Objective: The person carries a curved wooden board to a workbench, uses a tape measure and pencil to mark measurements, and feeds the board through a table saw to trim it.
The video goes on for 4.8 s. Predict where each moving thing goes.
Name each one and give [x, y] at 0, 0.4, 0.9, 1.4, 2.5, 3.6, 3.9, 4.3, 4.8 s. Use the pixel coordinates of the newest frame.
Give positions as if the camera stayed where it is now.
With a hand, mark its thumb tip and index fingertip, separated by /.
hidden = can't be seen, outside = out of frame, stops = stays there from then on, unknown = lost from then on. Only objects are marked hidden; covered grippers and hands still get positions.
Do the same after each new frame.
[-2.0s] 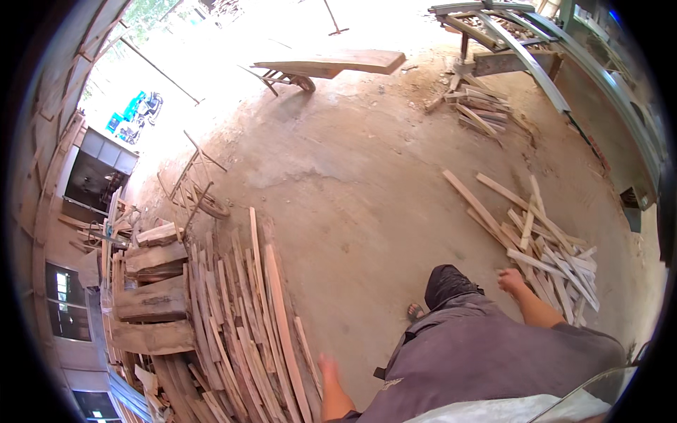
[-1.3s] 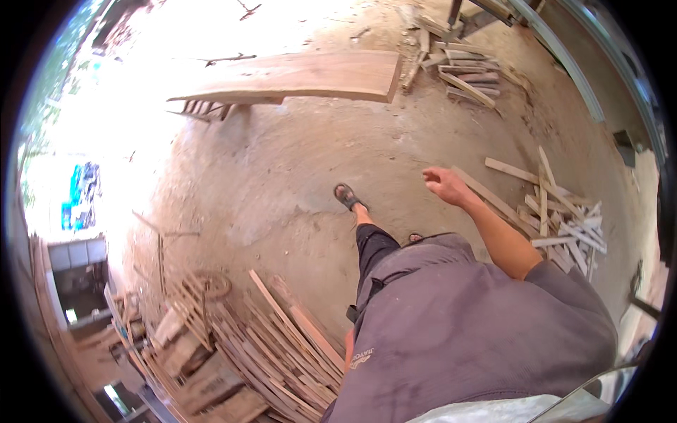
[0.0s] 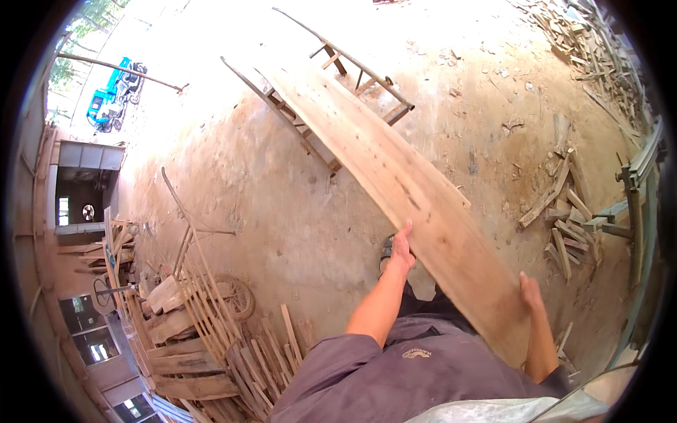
long wooden board: [407, 196] [373, 202] [367, 226] [367, 209] [399, 216] [408, 273] [408, 274] [404, 230] [380, 148]
left hand: [409, 220]/[418, 219] [383, 243]/[393, 242] [373, 255]/[360, 252] [417, 271]/[380, 250] [376, 242]/[394, 241] [383, 232]/[392, 229] [382, 235]/[392, 235] [365, 218]/[374, 223] [357, 156]/[370, 163]
right hand: [521, 274]/[524, 289] [477, 295]/[475, 305] [428, 299]/[430, 298] [434, 319]/[418, 321] [463, 306]/[446, 310] outside/[428, 417] outside/[445, 418] [469, 347]/[473, 340] [457, 266]/[449, 280]

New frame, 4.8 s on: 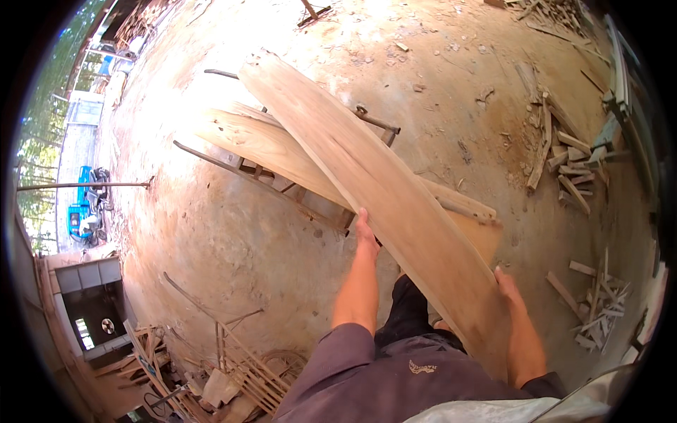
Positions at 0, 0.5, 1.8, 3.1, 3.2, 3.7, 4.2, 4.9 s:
long wooden board: [381, 190] [394, 220] [538, 405] [642, 315] hidden hidden hidden [627, 284]
left hand: [362, 208]/[375, 207] [363, 234]/[376, 239] [376, 238]/[393, 232] [618, 259]/[614, 259] [624, 250]/[619, 251] [618, 265]/[610, 257] [622, 287]/[614, 279] [607, 311]/[602, 311]
right hand: [498, 267]/[494, 281] [497, 297]/[492, 309] [489, 409]/[480, 415] [482, 392]/[480, 392] [489, 387]/[486, 387] [599, 294]/[590, 299] [626, 296]/[623, 295] [466, 392]/[460, 387]

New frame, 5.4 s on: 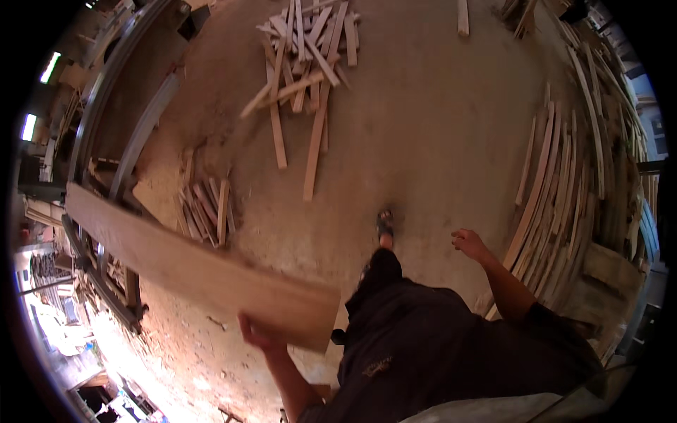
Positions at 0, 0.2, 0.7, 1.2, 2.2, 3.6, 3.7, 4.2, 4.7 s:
long wooden board: [190, 270] [181, 266] [92, 194] stops
left hand: [239, 320]/[250, 302] [235, 325]/[244, 314] [312, 159]/[297, 164] [372, 85]/[357, 87] outside outside outside outside outside
right hand: [456, 240]/[454, 234] [462, 196]/[459, 189] [504, 181]/[499, 182] [479, 50]/[476, 53] outside outside outside outside outside

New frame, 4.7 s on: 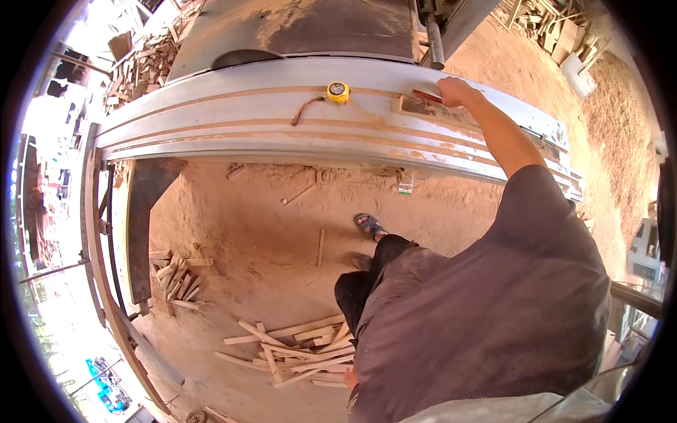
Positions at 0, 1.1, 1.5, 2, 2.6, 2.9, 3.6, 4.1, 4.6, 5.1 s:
yellow tape measure: [337, 92] [182, 270] [137, 293] [126, 293] [98, 304] [123, 328] [117, 318] [95, 224] [89, 207] [85, 215]
red carpenter pencil: [427, 96] [182, 241] [140, 284] [134, 289] [125, 319] [122, 329] [118, 318] [97, 220] [95, 196] [81, 202]
left hand: [355, 363]/[353, 362] [196, 287]/[184, 278] [148, 287]/[149, 281] [138, 291]/[143, 290] [149, 384]/[147, 377] [146, 355]/[150, 355] [149, 348]/[151, 347] [102, 258]/[98, 257] [100, 212]/[96, 214] [98, 208]/[93, 211]
right hand: [448, 97]/[447, 95] [188, 249]/[192, 246] [147, 289]/[142, 281] [135, 288]/[136, 287] [115, 272]/[115, 269] [124, 328]/[125, 325] [118, 316]/[120, 314] [99, 221]/[100, 217] [97, 200]/[98, 194] [78, 205]/[84, 211]

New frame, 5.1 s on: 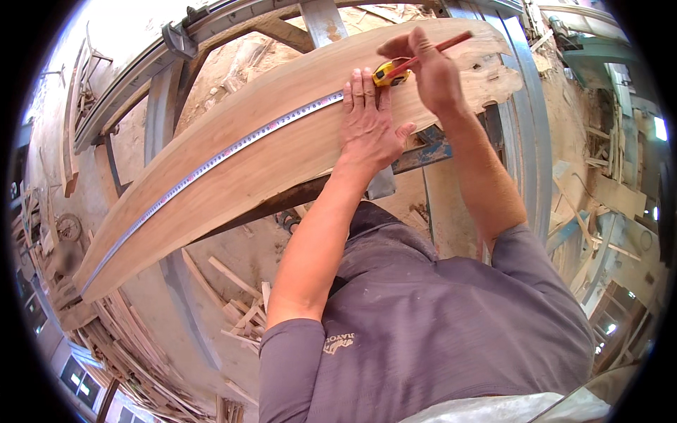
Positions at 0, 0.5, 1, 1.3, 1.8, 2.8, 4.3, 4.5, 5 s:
yellow tape measure: [390, 73] [394, 67] [397, 62] [399, 63] [400, 64] [394, 70] [306, 136] [346, 105] [370, 80]
red carpenter pencil: [434, 51] [399, 106] [372, 111] [371, 111] [375, 112] [402, 70] [305, 149] [341, 109] [372, 89]
metal sliding saw table with support frame: [307, 190] [307, 190] [307, 190] [307, 190] [307, 190] [307, 190] [307, 190] [307, 190] [279, 184]
right hand: [419, 29]/[388, 47] [367, 99]/[365, 94] [355, 109]/[358, 101] [352, 108]/[352, 98] [358, 106]/[357, 96] [388, 66]/[382, 55] [308, 144]/[295, 119] [347, 105]/[339, 90] [374, 88]/[367, 75]

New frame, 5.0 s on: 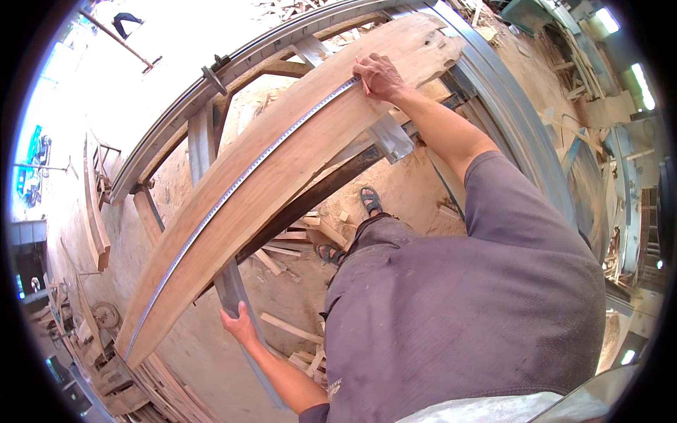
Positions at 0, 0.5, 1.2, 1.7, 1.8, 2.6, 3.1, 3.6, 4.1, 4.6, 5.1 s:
yellow tape measure: [362, 77] [362, 77] [362, 86] [359, 87] [363, 87] [436, 137] [502, 271] [486, 334] [527, 332] [570, 310] [585, 319]
red carpenter pencil: [365, 82] [363, 80] hidden hidden hidden hidden [508, 267] [488, 334] hidden hidden hidden
metal sliding saw table with support frame: [317, 190] [317, 185] [340, 168] [321, 182] [325, 180] [348, 200] [378, 243] [389, 276] [416, 296] [449, 306] [471, 321]
left hand: [242, 305]/[220, 307] [256, 292]/[231, 299] [265, 306]/[236, 314] [272, 310]/[243, 320] [276, 308]/[247, 319] [300, 328]/[271, 339] [339, 364]/[312, 373] [364, 379]/[337, 389] [396, 387]/[374, 400] [418, 405]/[398, 420] [423, 407]/[411, 408]
right hand: [366, 82]/[358, 74] [365, 80]/[358, 72] [362, 90]/[358, 79] [365, 93]/[359, 76] [366, 96]/[362, 79] [437, 138]/[431, 129] [506, 273]/[501, 270] [489, 336]/[484, 334] [526, 335]/[524, 331] [571, 310]/[570, 307] [587, 316]/[590, 314]

